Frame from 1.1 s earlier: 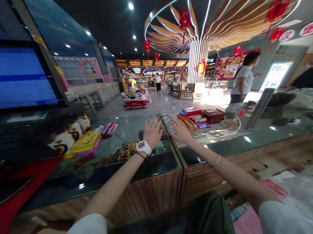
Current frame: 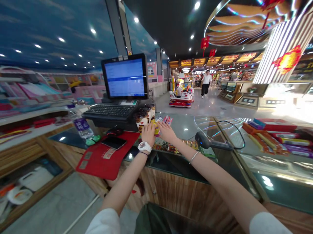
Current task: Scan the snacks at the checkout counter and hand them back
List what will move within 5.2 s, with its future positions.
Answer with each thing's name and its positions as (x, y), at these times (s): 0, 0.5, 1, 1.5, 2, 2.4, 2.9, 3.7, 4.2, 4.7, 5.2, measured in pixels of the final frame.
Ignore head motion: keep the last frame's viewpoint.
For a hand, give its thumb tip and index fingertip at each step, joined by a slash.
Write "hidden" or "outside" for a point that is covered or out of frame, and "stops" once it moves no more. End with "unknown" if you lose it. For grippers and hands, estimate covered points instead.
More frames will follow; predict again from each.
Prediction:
yellow snack box: (156, 127) (155, 128) (166, 124) (195, 123) (207, 118) (209, 120) (205, 121) (203, 123) (201, 124) (199, 124) (195, 123)
left hand: (153, 134)/(156, 125) (151, 133)/(155, 127) (162, 131)/(166, 123) (188, 127)/(194, 120) (203, 122)/(198, 110) (205, 123)/(203, 117) (200, 122)/(201, 117) (200, 126)/(203, 120) (198, 127)/(201, 121) (196, 127)/(198, 122) (193, 125)/(195, 121)
right hand: (161, 134)/(156, 123) (158, 133)/(155, 128) (170, 131)/(165, 124) (204, 126)/(200, 120) (217, 122)/(215, 116) (210, 125)/(213, 115) (216, 124)/(212, 118) (212, 127)/(211, 122) (210, 128)/(209, 123) (207, 128)/(205, 124) (210, 136)/(208, 130)

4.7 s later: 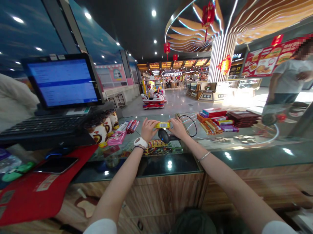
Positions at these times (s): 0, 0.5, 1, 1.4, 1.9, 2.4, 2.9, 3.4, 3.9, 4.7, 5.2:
yellow snack box: (162, 125) (159, 124) (157, 123) (153, 123) (151, 124) (152, 123) (153, 123) (164, 122) (196, 126) (255, 128) (249, 126)
black barcode scanner: (167, 136) (167, 136) (166, 136) (168, 126) (168, 127) (167, 127) (161, 137) stops
left hand: (158, 128)/(160, 123) (156, 127)/(157, 123) (154, 127)/(155, 122) (150, 126)/(151, 122) (149, 127)/(150, 123) (148, 127)/(150, 123) (150, 126)/(151, 122) (157, 126)/(160, 122) (187, 129)/(192, 124) (245, 136)/(253, 130) (243, 136)/(250, 129)
right hand: (169, 128)/(167, 124) (172, 134)/(169, 129) (173, 142)/(170, 136) (170, 133)/(172, 129) (170, 133)/(173, 129) (169, 134)/(172, 129) (167, 144)/(164, 137) (170, 130)/(173, 116) (198, 136)/(202, 127) (254, 132)/(263, 130) (252, 136)/(256, 127)

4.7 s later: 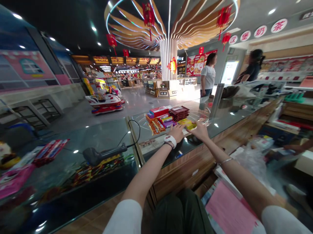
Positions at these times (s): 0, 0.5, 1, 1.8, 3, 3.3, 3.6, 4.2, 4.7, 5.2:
pink snack box: (14, 181) (14, 181) (14, 181) (14, 181) (37, 188) (41, 187) (50, 189) (71, 165) (103, 138) (106, 137)
left hand: (182, 132)/(187, 126) (182, 132)/(185, 125) (182, 131)/(183, 124) (128, 139)/(130, 127) (8, 213)/(13, 191) (12, 214)/(24, 192) (28, 214)/(35, 196) (46, 184)/(53, 171) (92, 146)/(96, 137) (89, 144)/(91, 137)
right hand: (187, 127)/(192, 124) (187, 130)/(189, 123) (187, 131)/(187, 123) (138, 141)/(136, 127) (23, 208)/(11, 192) (30, 203)/(22, 191) (45, 198)/(39, 196) (66, 167)/(57, 166) (101, 143)/(93, 137) (110, 139)/(104, 134)

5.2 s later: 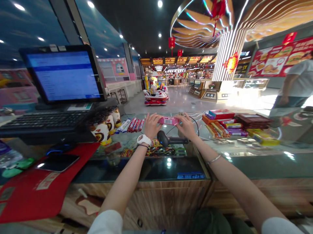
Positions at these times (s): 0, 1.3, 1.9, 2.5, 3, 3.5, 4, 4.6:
black barcode scanner: (167, 140) (167, 140) (166, 138) (173, 124) (172, 125) (168, 129) (165, 136) (172, 134)
pink snack box: (168, 121) (162, 120) (160, 121) (156, 119) (156, 120) (156, 119) (160, 120) (186, 125)
left hand: (161, 123)/(163, 118) (158, 123)/(160, 119) (157, 123)/(159, 120) (154, 123)/(154, 120) (153, 123)/(154, 120) (153, 122)/(154, 119) (157, 123)/(159, 120) (179, 129)/(183, 125)
right hand: (176, 123)/(173, 118) (170, 142)/(167, 124) (172, 144)/(167, 136) (174, 131)/(178, 128) (174, 131)/(177, 128) (171, 136)/(169, 128) (169, 142)/(167, 135) (192, 134)/(190, 120)

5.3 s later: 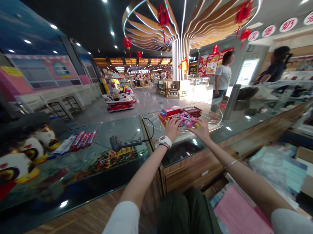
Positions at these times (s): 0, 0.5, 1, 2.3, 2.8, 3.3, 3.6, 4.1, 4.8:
pink snack box: (186, 120) (197, 118) (197, 118) (197, 123) stops
red candy stick pack: (91, 138) (91, 138) (91, 138) (91, 138) (91, 138) (91, 138) (91, 138) (90, 151) (81, 173)
left hand: (177, 127)/(182, 120) (191, 127)/(195, 118) (191, 128)/(195, 119) (148, 136)/(150, 125) (98, 148)/(97, 137) (94, 150)/(93, 141) (95, 149)/(97, 143) (85, 164)/(93, 161) (76, 180)/(83, 170)
right hand: (186, 127)/(191, 120) (197, 121)/(201, 118) (197, 121)/(201, 118) (156, 135)/(155, 121) (109, 153)/(101, 140) (100, 150)/(94, 141) (101, 149)/(95, 143) (106, 153)/(94, 147) (96, 164)/(91, 164)

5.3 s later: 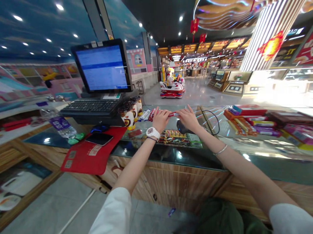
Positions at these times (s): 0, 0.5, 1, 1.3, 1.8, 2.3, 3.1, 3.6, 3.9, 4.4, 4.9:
black barcode scanner: (182, 127) (182, 127) (182, 127) (182, 127) (185, 126) (185, 127) (192, 115) (191, 115) (187, 119) (183, 127) (191, 129)
red candy stick pack: (171, 114) (182, 111) (184, 112) (182, 110) (178, 111) (176, 111) (171, 110) (171, 111) (172, 109) (176, 111) (194, 114)
left hand: (170, 117)/(172, 114) (181, 113)/(184, 111) (181, 114)/(185, 112) (179, 113)/(183, 111) (176, 113)/(179, 111) (174, 113)/(178, 111) (170, 113)/(172, 111) (170, 113)/(173, 111) (171, 113)/(173, 110) (174, 114)/(178, 111) (189, 117)/(193, 114)
right hand: (177, 116)/(173, 113) (191, 112)/(188, 110) (191, 113)/(190, 111) (191, 115)/(190, 108) (187, 135)/(185, 119) (189, 133)/(186, 126) (191, 121)/(195, 118) (190, 121)/(194, 119) (189, 127)/(188, 121) (185, 134)/(184, 127) (204, 122)/(202, 116)

